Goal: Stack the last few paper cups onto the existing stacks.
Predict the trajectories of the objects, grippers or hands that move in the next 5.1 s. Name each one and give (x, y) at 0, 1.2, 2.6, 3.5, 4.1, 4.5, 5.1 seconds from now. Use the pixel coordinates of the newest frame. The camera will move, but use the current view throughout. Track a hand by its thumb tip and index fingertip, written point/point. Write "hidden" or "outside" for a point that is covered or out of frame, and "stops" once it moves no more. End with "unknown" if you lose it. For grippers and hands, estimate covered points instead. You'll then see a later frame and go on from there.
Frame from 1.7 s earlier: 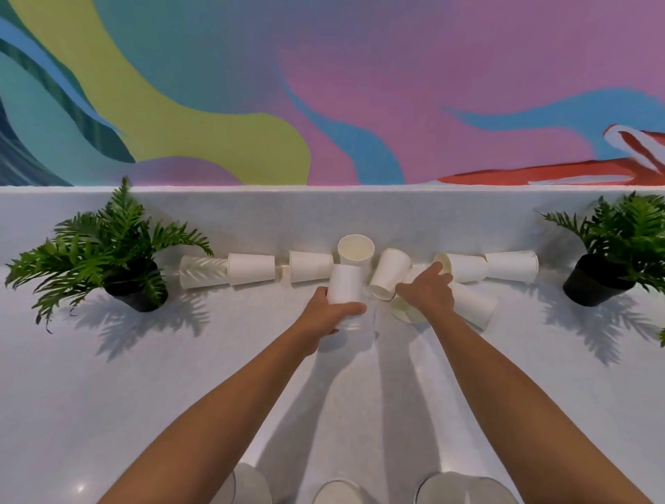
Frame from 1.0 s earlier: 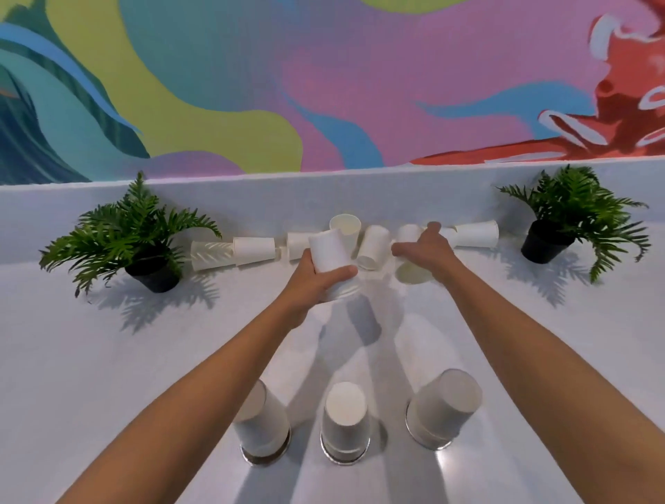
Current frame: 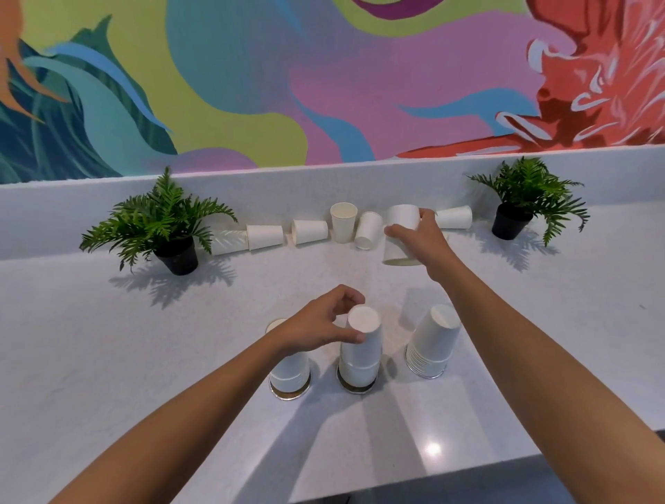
white paper cup: (401, 235) (440, 315) (437, 329) stops
white paper cup: (368, 230) (368, 230) (368, 230) (382, 226) (359, 231) (308, 249) (280, 329)
white paper cup: (427, 242) (427, 242) (427, 242) (421, 241) (407, 220) (351, 232) (326, 253)
left hand: (367, 337)/(364, 303) (370, 316)/(368, 305) (373, 247)/(359, 231) (384, 240)/(363, 218) (355, 241)/(346, 216) (319, 254)/(306, 232) (292, 341)/(284, 302)
right hand: (387, 224)/(412, 210) (422, 318)/(449, 289) (423, 235)/(435, 220) (420, 247)/(427, 231) (399, 233)/(413, 211) (338, 235)/(349, 216) (308, 254)/(322, 234)

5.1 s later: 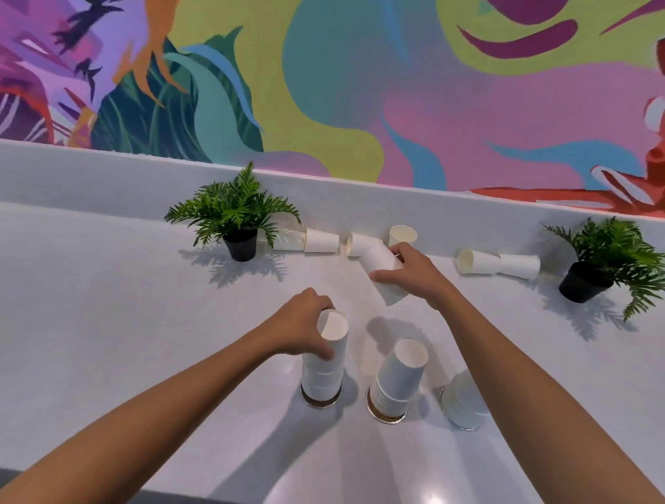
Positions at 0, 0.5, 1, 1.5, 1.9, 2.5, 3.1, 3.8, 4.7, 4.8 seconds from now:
white paper cup: (328, 338) (322, 354) hidden hidden hidden hidden hidden hidden hidden hidden
white paper cup: (383, 273) (349, 276) (331, 326) (326, 349) stops
white paper cup: (321, 241) (321, 241) (321, 241) (321, 241) (321, 241) (321, 241) (328, 245) (348, 242) (355, 250) (356, 249)
left hand: (336, 353)/(335, 312) (364, 268)/(344, 246) (337, 330)/(329, 312) (335, 328)/(333, 327) (331, 256)/(328, 247) (317, 244)/(322, 224) (316, 250)/(323, 232) (344, 252)/(343, 227) (307, 239)/(276, 226) (298, 238)/(278, 232)
right hand: (367, 271)/(384, 254) (335, 283)/(344, 252) (320, 345)/(325, 305) (333, 360)/(326, 302) (369, 279)/(370, 259) (375, 256)/(371, 242) (361, 251)/(359, 230) (370, 255)/(366, 236) (363, 263)/(366, 241) (364, 262)/(367, 239)

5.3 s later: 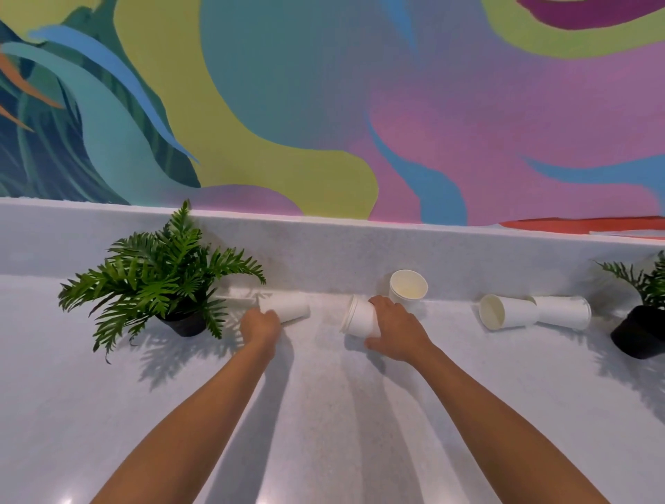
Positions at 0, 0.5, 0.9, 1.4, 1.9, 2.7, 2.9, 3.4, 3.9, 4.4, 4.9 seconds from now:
white paper cup: (367, 319) (380, 317) (394, 319) (439, 326) (445, 316) (409, 369) (392, 402) outside outside outside outside
white paper cup: (352, 316) (367, 312) (395, 313) (429, 315) (440, 306) (392, 348) (362, 380) outside outside hidden hidden
white paper cup: (284, 307) (342, 303) (381, 311) (423, 310) (435, 300) (382, 333) (353, 363) (315, 495) outside hidden hidden
white paper cup: (407, 290) (407, 290) (407, 290) (403, 294) (392, 297) (336, 331) (311, 355) (282, 433) (246, 447) (232, 453) (236, 441)
left hand: (271, 317)/(266, 315) (321, 303)/(328, 309) (381, 302)/(375, 317) (391, 302)/(396, 276) (389, 300)/(389, 296) (345, 363)/(334, 347) (320, 402)/(309, 381) outside/(279, 491) outside/(228, 499) outside/(208, 500) outside/(195, 481)
right hand: (363, 340)/(369, 302) (376, 341)/(383, 304) (376, 342)/(387, 304) (426, 352)/(437, 320) (433, 340)/(442, 318) (393, 402)/(401, 339) (368, 427)/(375, 351) outside/(331, 462) outside/(353, 478) outside/(277, 497) outside/(271, 481)

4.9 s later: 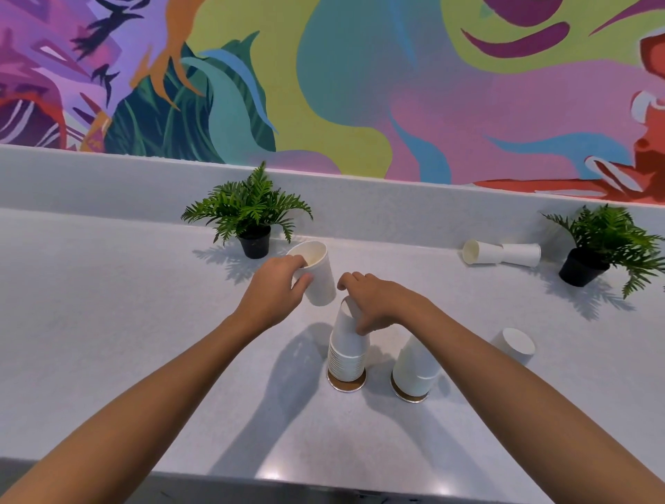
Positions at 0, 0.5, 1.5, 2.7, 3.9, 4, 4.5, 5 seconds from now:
white paper cup: (314, 272) (353, 256) (355, 320) (378, 297) stops
white paper cup: (482, 253) (482, 253) (482, 253) (482, 253) (487, 264) (484, 267) (486, 242) (474, 237)
white paper cup: (522, 255) (522, 255) (522, 255) (522, 255) (518, 264) (517, 262) (517, 216) (493, 216)
left hand: (309, 269)/(304, 266) (321, 255)/(332, 259) (360, 342)/(347, 303) (444, 265)/(438, 244) (484, 269)/(481, 246) (482, 274)/(474, 248) (495, 241)/(475, 237) (487, 218)/(458, 228)
right hand: (352, 330)/(337, 282) (348, 251)/(366, 220) (348, 314)/(345, 279) (491, 264)/(495, 259) (520, 274)/(519, 253) (513, 272)/(521, 255) (508, 207)/(515, 217) (481, 207)/(483, 219)

